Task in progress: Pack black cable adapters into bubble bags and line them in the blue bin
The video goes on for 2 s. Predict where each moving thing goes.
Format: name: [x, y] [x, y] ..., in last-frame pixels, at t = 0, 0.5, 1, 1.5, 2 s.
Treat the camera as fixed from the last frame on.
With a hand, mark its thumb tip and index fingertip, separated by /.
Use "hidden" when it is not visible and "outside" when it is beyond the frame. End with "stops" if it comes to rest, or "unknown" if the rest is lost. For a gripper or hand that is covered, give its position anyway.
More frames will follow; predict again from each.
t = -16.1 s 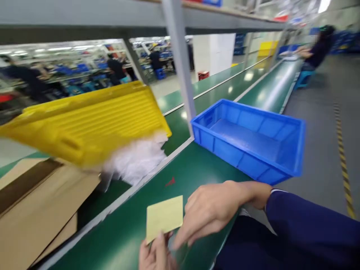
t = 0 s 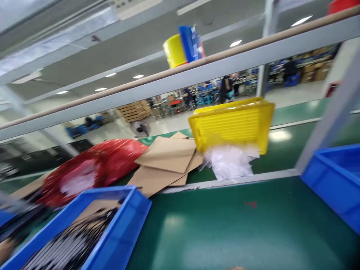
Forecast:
bunch of black cable adapters: hidden hidden [136, 255] [189, 251] [209, 266]

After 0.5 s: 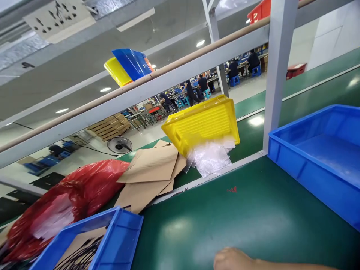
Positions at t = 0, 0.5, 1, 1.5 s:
bunch of black cable adapters: hidden outside [178, 251] [201, 257]
right hand: outside outside/[201, 238] [216, 261]/[197, 239] [229, 237]/[215, 234]

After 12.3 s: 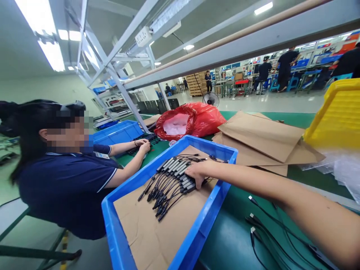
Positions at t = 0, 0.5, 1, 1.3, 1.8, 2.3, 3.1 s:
bunch of black cable adapters: [187, 178] [178, 168] outside outside [325, 164] [322, 232] [319, 237]
right hand: [198, 188]/[189, 178] [194, 176]/[178, 154] outside/[340, 143] outside/[355, 211] outside/[332, 259] outside outside

